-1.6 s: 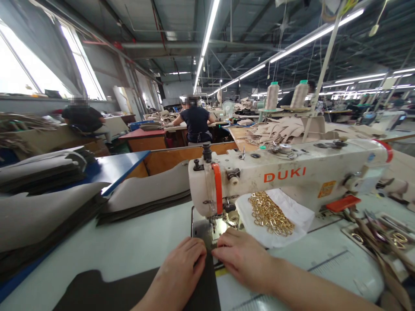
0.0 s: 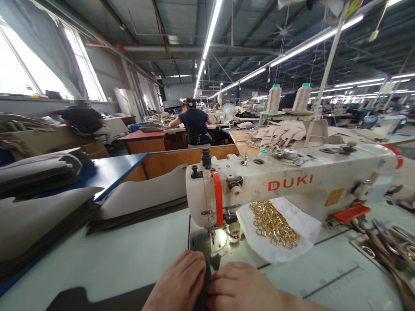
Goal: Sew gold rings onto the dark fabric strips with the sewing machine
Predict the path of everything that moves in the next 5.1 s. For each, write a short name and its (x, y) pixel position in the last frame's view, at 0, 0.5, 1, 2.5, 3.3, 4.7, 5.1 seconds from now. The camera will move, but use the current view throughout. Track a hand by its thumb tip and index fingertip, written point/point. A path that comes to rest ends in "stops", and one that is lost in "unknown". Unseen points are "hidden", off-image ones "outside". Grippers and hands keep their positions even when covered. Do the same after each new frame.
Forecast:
dark fabric panel: (130, 302) (130, 305) (129, 309) outside (149, 271) (147, 276) (145, 277)
gold ring with dark fabric tab: hidden (206, 260) (206, 259) (208, 263) (211, 239) stops
left hand: (205, 268)/(209, 279) (204, 267)/(210, 279) (202, 267)/(209, 279) (198, 269)/(211, 271) (209, 240)/(216, 245) stops
right hand: outside/(210, 307) outside/(207, 297) (211, 306)/(211, 293) (211, 295)/(212, 288) (220, 262)/(218, 261) stops

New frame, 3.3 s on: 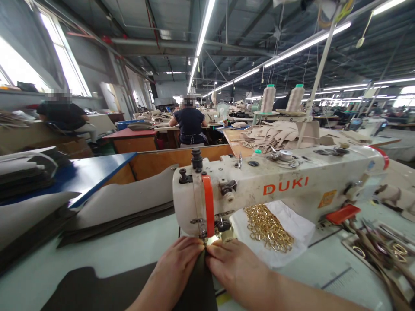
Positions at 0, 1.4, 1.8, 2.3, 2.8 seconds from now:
dark fabric panel: (130, 289) (128, 295) (126, 297) (125, 297) (132, 287)
left hand: (200, 249)/(208, 254) (202, 246)/(207, 253) (200, 246)/(207, 253) (195, 267)/(204, 248) (191, 265)/(205, 251)
right hand: (212, 272)/(210, 271) (211, 269)/(210, 267) (210, 269)/(209, 268) (208, 285)/(208, 281) (208, 279)/(210, 277)

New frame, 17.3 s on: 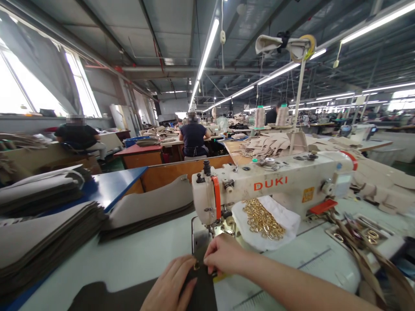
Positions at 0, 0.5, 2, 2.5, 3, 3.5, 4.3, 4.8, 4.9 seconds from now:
dark fabric panel: hidden (145, 300) (143, 297) (145, 294) (146, 293) (147, 292) (143, 295) (144, 296) (148, 289)
gold ring with dark fabric tab: (197, 265) (205, 261) (205, 261) (206, 261) (207, 262) (207, 261) (208, 259) (209, 258) (210, 254)
right hand: (209, 265)/(205, 270) (208, 262)/(208, 267) (228, 303)/(222, 295) (209, 298)/(211, 295) (211, 301)/(210, 294) (211, 298)/(210, 292) (211, 285)/(210, 279) (213, 281)/(212, 279) (215, 277)/(215, 275)

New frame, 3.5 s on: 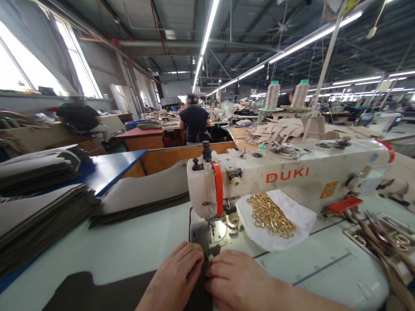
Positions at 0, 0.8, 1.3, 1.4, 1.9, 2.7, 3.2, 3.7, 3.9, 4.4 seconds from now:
dark fabric panel: (132, 294) (126, 298) (128, 298) (133, 290) (148, 263) (151, 259) (145, 265) (150, 258) stops
gold ring with dark fabric tab: (204, 258) (205, 256) (207, 255) (208, 250) (212, 230) stops
left hand: (201, 257)/(207, 266) (200, 258)/(206, 267) (199, 257)/(210, 263) (201, 252)/(211, 258) (209, 232)/(214, 237) (210, 226)/(215, 233) (204, 242)/(212, 234) (195, 247)/(212, 237) (199, 245)/(213, 235) (201, 244)/(211, 234)
right hand: (208, 300)/(206, 292) (208, 286)/(207, 278) (210, 280)/(210, 277) (213, 276)/(213, 272) (217, 254)/(218, 253) (219, 250)/(219, 250) (217, 264)/(216, 262) (217, 264)/(220, 263) stops

